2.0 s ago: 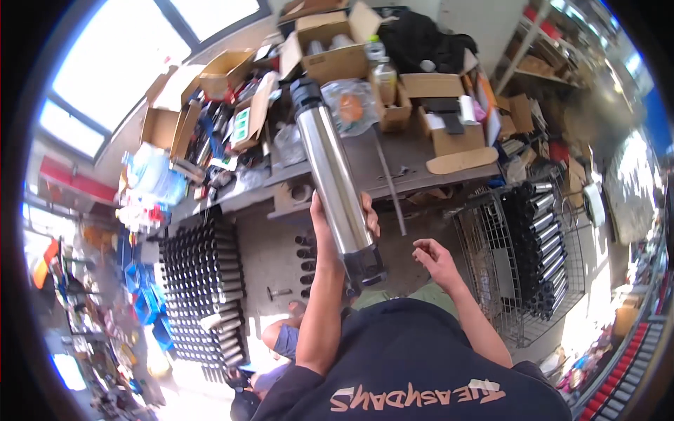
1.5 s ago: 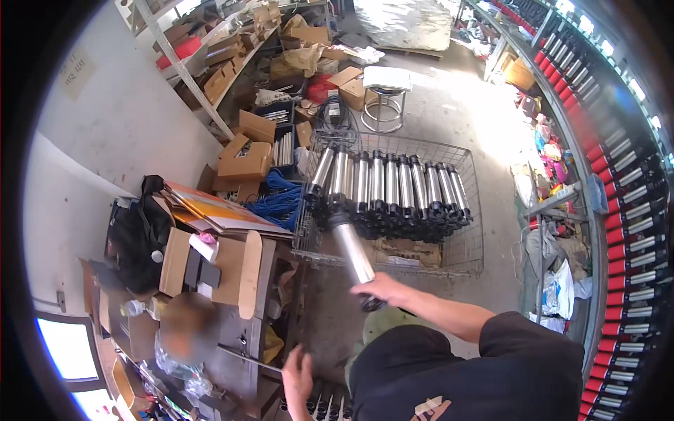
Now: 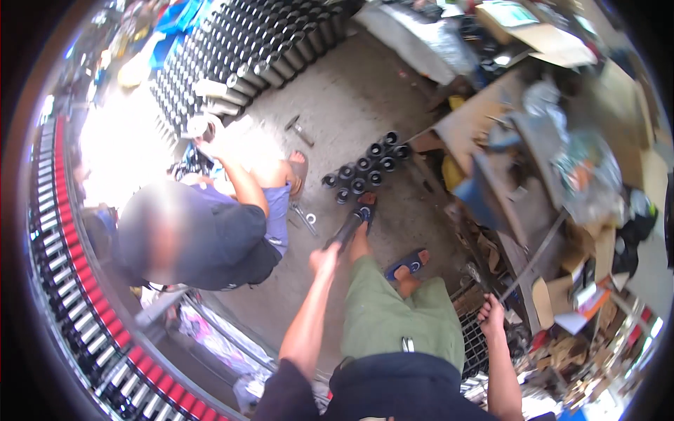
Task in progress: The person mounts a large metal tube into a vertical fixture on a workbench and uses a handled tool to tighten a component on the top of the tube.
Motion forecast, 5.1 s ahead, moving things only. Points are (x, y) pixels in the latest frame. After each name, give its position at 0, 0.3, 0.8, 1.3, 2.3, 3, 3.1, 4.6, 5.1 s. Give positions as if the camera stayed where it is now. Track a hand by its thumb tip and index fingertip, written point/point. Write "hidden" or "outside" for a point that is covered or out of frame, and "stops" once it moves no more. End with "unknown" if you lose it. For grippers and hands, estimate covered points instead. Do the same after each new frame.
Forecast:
steel tube with black end caps: (343, 234) (372, 314) (597, 166) (614, 159) (605, 154) (593, 186) (593, 186) (593, 186) (609, 195)
long metal rod: (532, 259) (527, 273) (515, 296) (554, 294) hidden (651, 185) (640, 187) (636, 266) (595, 236)
left hand: (335, 244)/(333, 256) (396, 324)/(392, 283) (635, 134)/(620, 105) (634, 169)/(621, 127) (604, 173)/(594, 127) (651, 289)/(625, 316) (654, 291)/(624, 312) (625, 89)/(630, 80) (588, 132)/(598, 153)
right hand: (492, 294)/(486, 298) (488, 310)/(481, 317) (473, 338)/(464, 347) (493, 353)/(485, 360) outside unknown

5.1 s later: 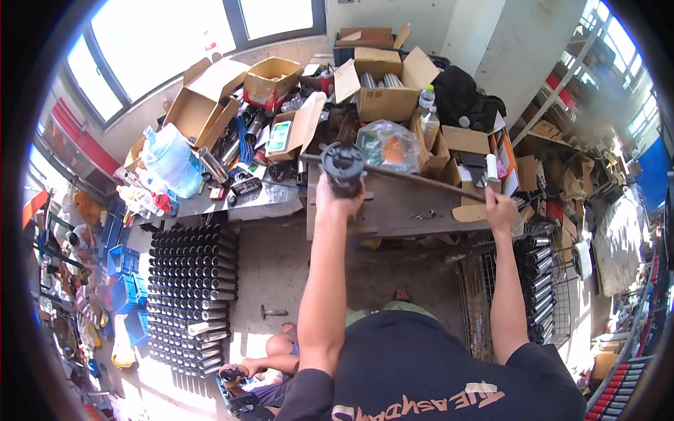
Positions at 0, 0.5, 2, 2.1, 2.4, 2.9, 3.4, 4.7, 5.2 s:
steel tube with black end caps: (343, 184) (415, 189) (384, 226) (383, 225) (371, 234) (333, 182) (332, 186) (328, 178) (404, 153)
long metal rod: (400, 176) (434, 243) (427, 237) (429, 239) (428, 230) (393, 177) (391, 153) (395, 151) (438, 225)
left hand: (329, 172)/(343, 168) (387, 211)/(406, 191) (360, 218)/(385, 214) (361, 218)/(384, 214) (351, 234)/(374, 228) (314, 174)/(332, 175) (316, 178)/(333, 179) (310, 180)/(328, 186) (392, 181)/(395, 168)
right hand: (488, 189)/(490, 199) (446, 285)/(450, 301) (437, 277)/(442, 289) (441, 278)/(446, 290) (451, 278)/(458, 289) (458, 214)/(467, 218) (462, 138)/(474, 151) (456, 150)/(459, 159) (463, 265)/(464, 283)

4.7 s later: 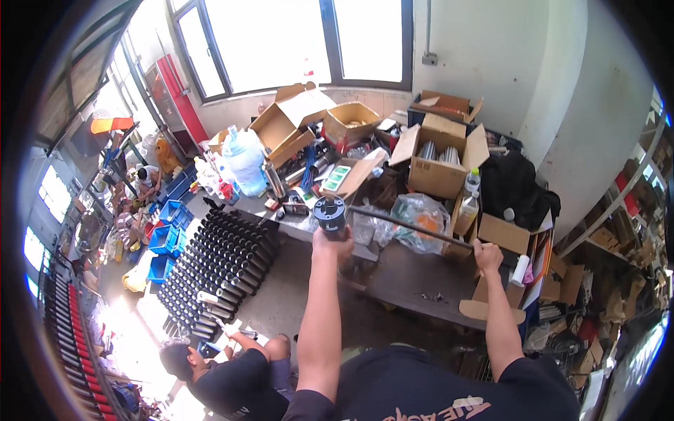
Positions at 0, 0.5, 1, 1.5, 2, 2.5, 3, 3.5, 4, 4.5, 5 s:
steel tube with black end caps: (334, 228) (358, 231) (348, 225) (346, 257) (320, 242) (322, 249) (316, 249) (306, 246) (380, 278) (517, 416) (538, 399)
long metal rod: (405, 224) (433, 308) (434, 281) (432, 297) stops
left hand: (325, 224)/(340, 235) (350, 247)/(372, 238) (333, 251)/(367, 235) (325, 246)/(358, 261) (290, 245)/(327, 239) (301, 243)/(338, 232) (298, 243)/(330, 230) (286, 245)/(323, 252) (380, 283)/(379, 265) (422, 335)/(417, 341) (362, 368)/(356, 365)
right hand: (476, 239)/(480, 249) (450, 354)/(444, 372) (431, 324)/(428, 328) (440, 351)/(439, 358) (430, 349)/(429, 355) (432, 360)/(431, 366) (423, 354)/(426, 357) (421, 362)/(425, 366) (371, 322)/(372, 313) (502, 413)/(495, 417) (522, 398)/(528, 403)

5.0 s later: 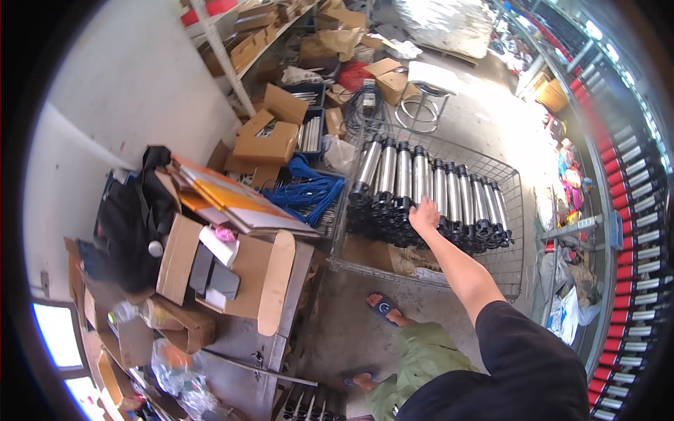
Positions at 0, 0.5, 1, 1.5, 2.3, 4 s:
steel tube with black end caps: hidden hidden (336, 407) outside outside outside
long metal rod: (260, 369) (260, 369) (255, 365) (250, 360) (271, 372) outside
left hand: outside outside (345, 405)/(343, 414) outside outside outside
right hand: (413, 209)/(422, 198) (386, 228)/(392, 219) (306, 345)/(312, 332) (304, 346)/(306, 346) (337, 360)/(351, 350) outside

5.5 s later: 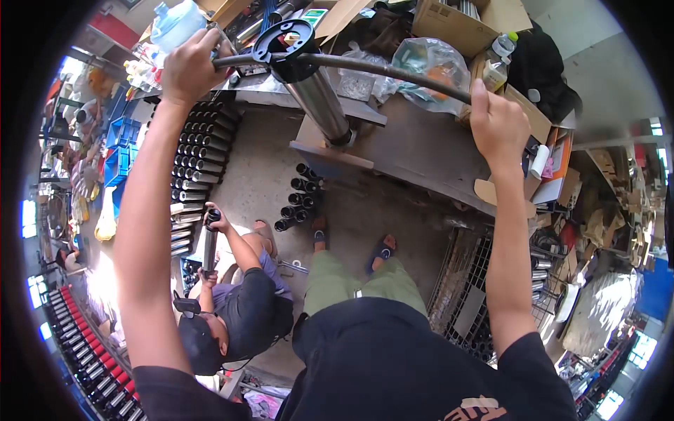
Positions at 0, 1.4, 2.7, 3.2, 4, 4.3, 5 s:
steel tube with black end caps: (314, 95) (314, 95) (297, 210) (302, 183) (389, 97) (361, 73) (347, 84)
long metal rod: (353, 64) (411, 100) (438, 208) (431, 210) (440, 152) (450, 141) (434, 153)
left hand: (223, 45)/(210, 51) (326, 131)/(345, 106) (277, 255)/(315, 238) (273, 186)/(308, 152) (409, 103)/(370, 60) (390, 71)/(361, 44) (370, 82)/(355, 54)
right hand: (466, 73)/(472, 70) (463, 140)/(448, 164) (438, 269)/(438, 276) (425, 273)/(425, 289) (464, 266)/(466, 278) (505, 246)/(509, 256) (463, 286)/(483, 297)

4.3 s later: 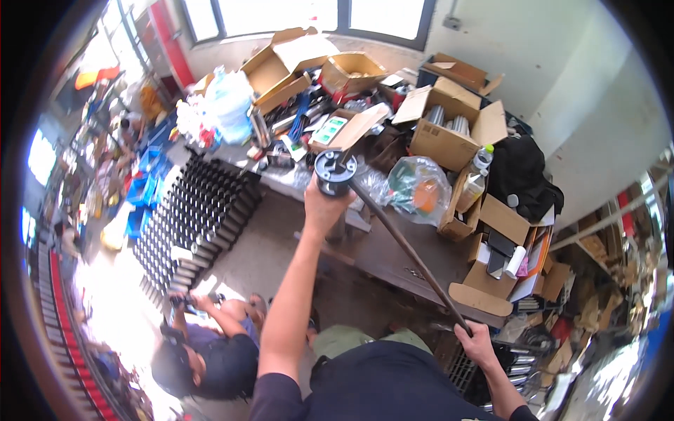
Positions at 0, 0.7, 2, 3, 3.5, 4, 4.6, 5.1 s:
steel tube with black end caps: (335, 192) (322, 201) (324, 204) (324, 204) (324, 204) (324, 204) (310, 198) (308, 196)
long metal rod: (404, 244) (388, 254) (281, 231) (292, 151) (356, 191) (367, 180) (404, 227) (408, 301)
left hand: (353, 192)/(335, 170) (335, 202)/(328, 179) (245, 309)/(229, 315) (265, 142)/(251, 136) (297, 140)/(288, 138) (303, 119)/(294, 114) (298, 206)/(312, 179) (297, 213)/(301, 183)
right hand: (454, 327)/(460, 336) (403, 355)/(424, 366) (345, 137)/(337, 123) (441, 170)/(450, 163) (440, 250)/(453, 246) (403, 255)/(423, 252) (461, 253)/(462, 254) (409, 356)/(408, 366)

